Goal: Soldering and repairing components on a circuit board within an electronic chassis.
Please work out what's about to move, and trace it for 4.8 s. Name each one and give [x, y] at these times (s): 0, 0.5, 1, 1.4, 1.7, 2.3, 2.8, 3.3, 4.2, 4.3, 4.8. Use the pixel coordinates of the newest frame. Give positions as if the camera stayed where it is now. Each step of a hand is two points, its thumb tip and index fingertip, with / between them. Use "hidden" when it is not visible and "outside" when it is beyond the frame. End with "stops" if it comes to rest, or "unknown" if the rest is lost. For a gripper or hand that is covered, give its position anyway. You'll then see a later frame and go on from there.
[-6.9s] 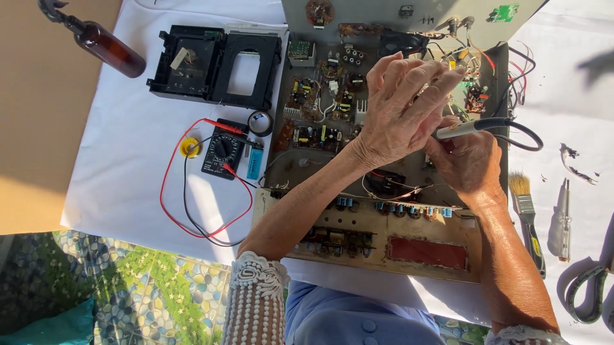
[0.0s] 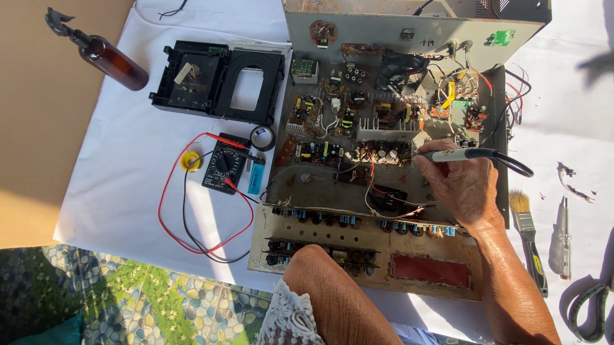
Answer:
white and black soldering iron: [455, 154] [455, 154] [445, 156] [444, 154] [450, 149] [390, 105] [384, 108] [379, 114] [386, 115] [388, 114] [386, 119]
right hand: [423, 162]/[426, 157] [420, 156]/[423, 161] [415, 157]/[418, 158] [416, 157]/[420, 156] [420, 156]/[423, 152] [372, 118]/[377, 119] [371, 121]/[375, 121] [363, 125]/[370, 125] [371, 125]/[378, 125] [373, 126]/[380, 126] [367, 127]/[373, 128]

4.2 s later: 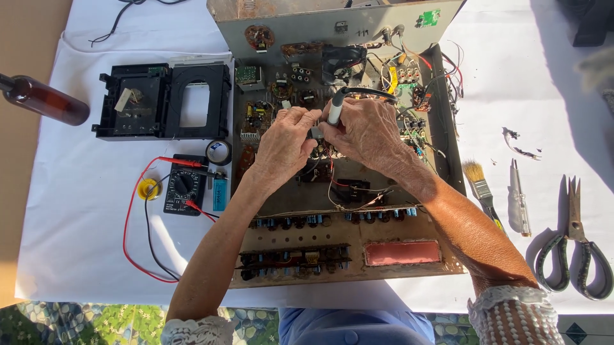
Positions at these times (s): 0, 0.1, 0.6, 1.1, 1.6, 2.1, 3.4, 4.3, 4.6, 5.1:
left hand: [311, 141]/[319, 115] [313, 137]/[318, 118] [319, 129]/[318, 117] stops

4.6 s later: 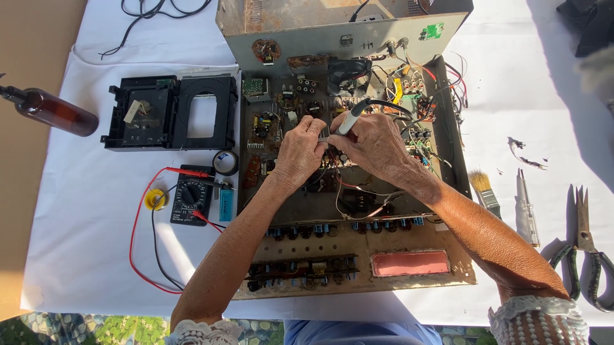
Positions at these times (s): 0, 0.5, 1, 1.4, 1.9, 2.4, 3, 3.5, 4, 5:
white and black soldering iron: [349, 122] [349, 125] [346, 125] [351, 127] [361, 120] [360, 118] [364, 120] [369, 125] [373, 124] [375, 122]
right hand: [333, 136]/[335, 134] [330, 138]/[335, 135] [329, 139]/[336, 138] [331, 141]/[338, 138] [340, 133]/[340, 131] [336, 132]/[338, 133] [338, 134]/[339, 133] [340, 143]/[343, 136] [344, 140]/[348, 133] [344, 137]/[348, 129]

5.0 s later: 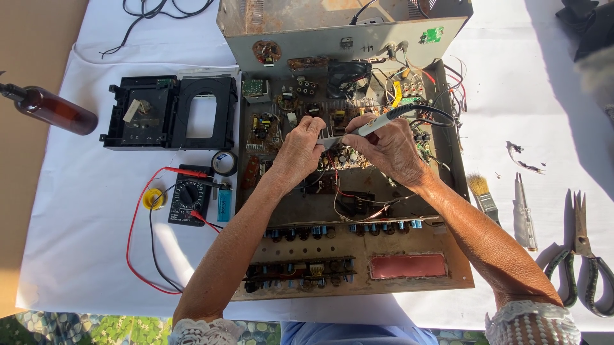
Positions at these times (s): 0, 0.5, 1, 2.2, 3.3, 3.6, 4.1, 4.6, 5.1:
white and black soldering iron: [374, 125] [373, 132] [374, 132] [377, 130] [385, 131] [382, 131] [383, 129] [370, 127] [371, 126]
left hand: [324, 142]/[324, 125] [329, 139]/[325, 125] [330, 139]/[326, 124] [322, 144]/[324, 126] [323, 144]/[324, 126] [323, 144]/[324, 126] [322, 142]/[324, 122] [316, 163]/[312, 164] [315, 166]/[310, 167]

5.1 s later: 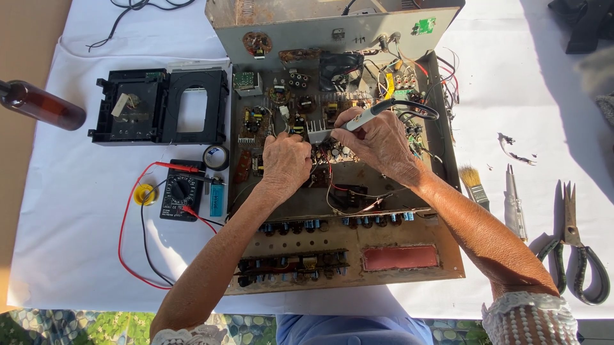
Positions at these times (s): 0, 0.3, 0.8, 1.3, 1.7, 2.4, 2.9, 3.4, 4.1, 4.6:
white and black soldering iron: [362, 119] [362, 118] [364, 120] [366, 120] [365, 122] [374, 117] [372, 121] [366, 121] [379, 115] [383, 116]
thin red and white wires: [329, 203] [329, 203] [329, 203] [329, 203] [329, 203] [329, 203] [328, 204] [328, 205] [329, 204] [348, 193]
left hand: [308, 160]/[303, 161] [310, 156]/[307, 154] [310, 154]/[308, 154] [310, 155]/[309, 157] [311, 154]/[310, 158] [317, 158]/[308, 161] [317, 168]/[306, 169] [317, 163]/[311, 168] [319, 158]/[315, 166] [338, 173]/[329, 177]

